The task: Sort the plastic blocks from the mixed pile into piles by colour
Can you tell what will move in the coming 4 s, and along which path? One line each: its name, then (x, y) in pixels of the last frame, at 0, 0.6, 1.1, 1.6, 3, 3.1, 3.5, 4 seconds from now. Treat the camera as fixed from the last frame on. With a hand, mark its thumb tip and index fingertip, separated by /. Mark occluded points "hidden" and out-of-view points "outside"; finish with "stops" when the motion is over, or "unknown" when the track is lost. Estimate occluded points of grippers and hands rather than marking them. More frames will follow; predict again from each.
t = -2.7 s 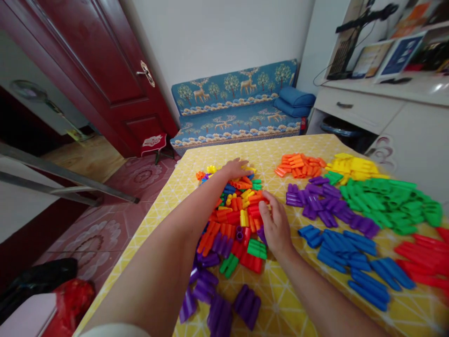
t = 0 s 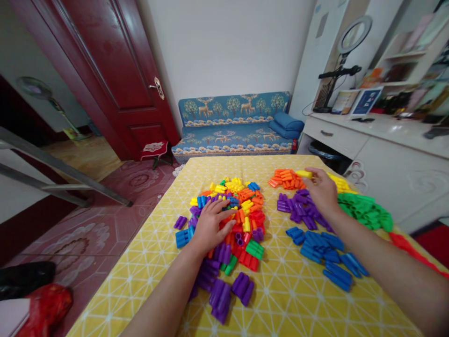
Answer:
yellow plastic block: (304, 173) (316, 178) hidden hidden hidden hidden hidden hidden
orange plastic block: hidden hidden hidden hidden (253, 200) (254, 199) (253, 199) (269, 184)
left hand: (233, 221)/(238, 211) (233, 221)/(238, 211) (230, 217)/(233, 207) (220, 218)/(225, 198) (230, 220)/(236, 217) stops
right hand: (303, 177)/(305, 170) (310, 170)/(314, 178) (246, 196)/(250, 189) (228, 228)/(228, 201) (249, 203)/(246, 202) (250, 202)/(245, 203) (249, 203)/(245, 205) (265, 176)/(267, 179)

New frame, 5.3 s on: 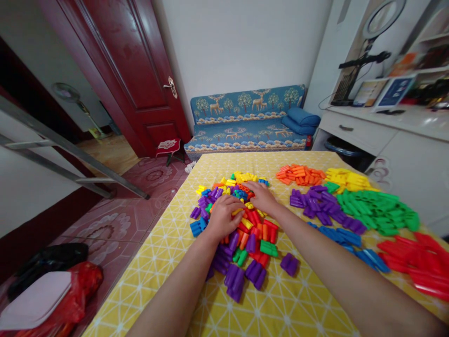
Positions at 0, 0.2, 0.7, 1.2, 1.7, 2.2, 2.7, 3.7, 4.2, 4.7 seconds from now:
bunch of orange blocks: hidden hidden (238, 198) (245, 209) (245, 201) (243, 205) (241, 205) hidden hidden hidden
bunch of green blocks: hidden hidden (259, 195) (259, 195) (259, 195) hidden hidden (257, 195) (258, 198) (251, 201)
left hand: (243, 212)/(248, 209) (243, 212)/(248, 209) (238, 203)/(234, 189) (230, 199)/(230, 193) (235, 204)/(237, 190) (235, 206)/(238, 191) (236, 205)/(238, 187) (237, 207)/(245, 201) (236, 210)/(248, 207) (243, 209)/(244, 194)
right hand: (254, 198)/(242, 184) (251, 196)/(245, 186) (243, 203)/(240, 199) (246, 207)/(244, 205) (251, 202)/(254, 200) (249, 204)/(248, 202) (247, 204)/(246, 200) (262, 196)/(255, 189) (258, 201)/(251, 196) (255, 197)/(252, 195)

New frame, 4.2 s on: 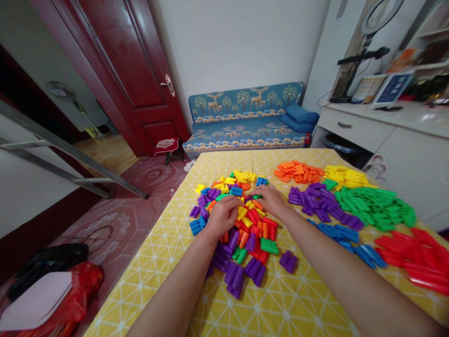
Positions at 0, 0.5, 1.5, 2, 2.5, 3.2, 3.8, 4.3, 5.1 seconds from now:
bunch of green blocks: (257, 197) (250, 199) (253, 205) (310, 198) (369, 192) hidden hidden hidden hidden
green plastic block: (269, 246) (269, 246) (269, 246) (269, 246) (269, 246) (269, 241) (382, 199) (385, 202) hidden
left hand: (235, 209)/(247, 206) (242, 207)/(243, 193) (242, 208)/(242, 191) (242, 207)/(244, 192) (242, 207)/(244, 194) (242, 208)/(246, 199) (242, 207)/(246, 199) (242, 207)/(247, 199) (243, 208)/(249, 204)

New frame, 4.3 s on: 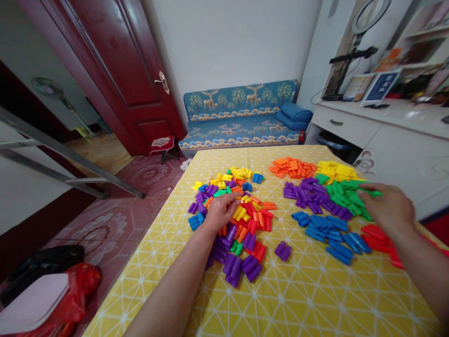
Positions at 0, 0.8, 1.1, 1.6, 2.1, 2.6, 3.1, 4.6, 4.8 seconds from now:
bunch of purple blocks: hidden hidden hidden (204, 192) (219, 196) (242, 201) (251, 203) (244, 205) (274, 185)
left hand: (239, 202)/(243, 194) (240, 202)/(245, 199) (213, 181)/(221, 181) (210, 194)/(204, 189) (227, 201)/(227, 187) (239, 205)/(247, 185) (244, 209)/(251, 199) (244, 212)/(248, 191) (246, 211)/(249, 197)
right hand: (354, 190)/(354, 190) (248, 216)/(242, 205) (251, 209)/(248, 206) (250, 209)/(246, 205) (249, 210)/(247, 201) (246, 212)/(247, 193) (261, 200)/(260, 195) (251, 209)/(247, 204) (275, 191)/(276, 190)

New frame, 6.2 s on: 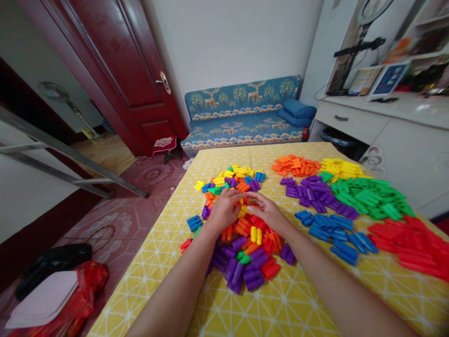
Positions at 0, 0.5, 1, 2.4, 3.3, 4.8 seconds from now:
left hand: (239, 205)/(251, 196) (234, 203)/(246, 195) (233, 207)/(248, 200) (231, 206)/(244, 203) (232, 202)/(243, 195) (241, 203)/(243, 196)
right hand: (248, 208)/(246, 193) (253, 203)/(249, 196) (258, 210)/(243, 197) unknown

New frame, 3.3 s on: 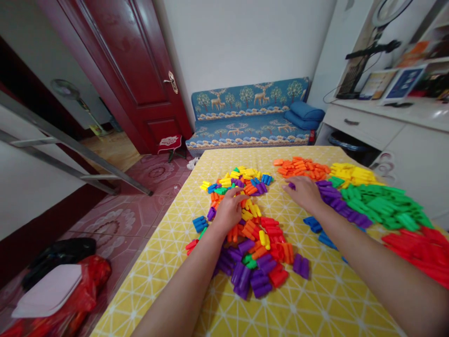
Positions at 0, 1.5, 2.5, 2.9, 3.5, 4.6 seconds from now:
bunch of yellow blocks: hidden hidden hidden hidden (246, 202) (263, 200)
left hand: (239, 204)/(250, 198) (248, 205)/(250, 199) (195, 183)/(200, 178) (232, 194)/(233, 186) (239, 200)/(242, 189) (243, 216)/(253, 202)
right hand: (284, 187)/(285, 184) (288, 174)/(291, 171) (281, 290)/(283, 235) (257, 225)/(259, 202) (252, 207)/(249, 197) (262, 201)/(261, 194)

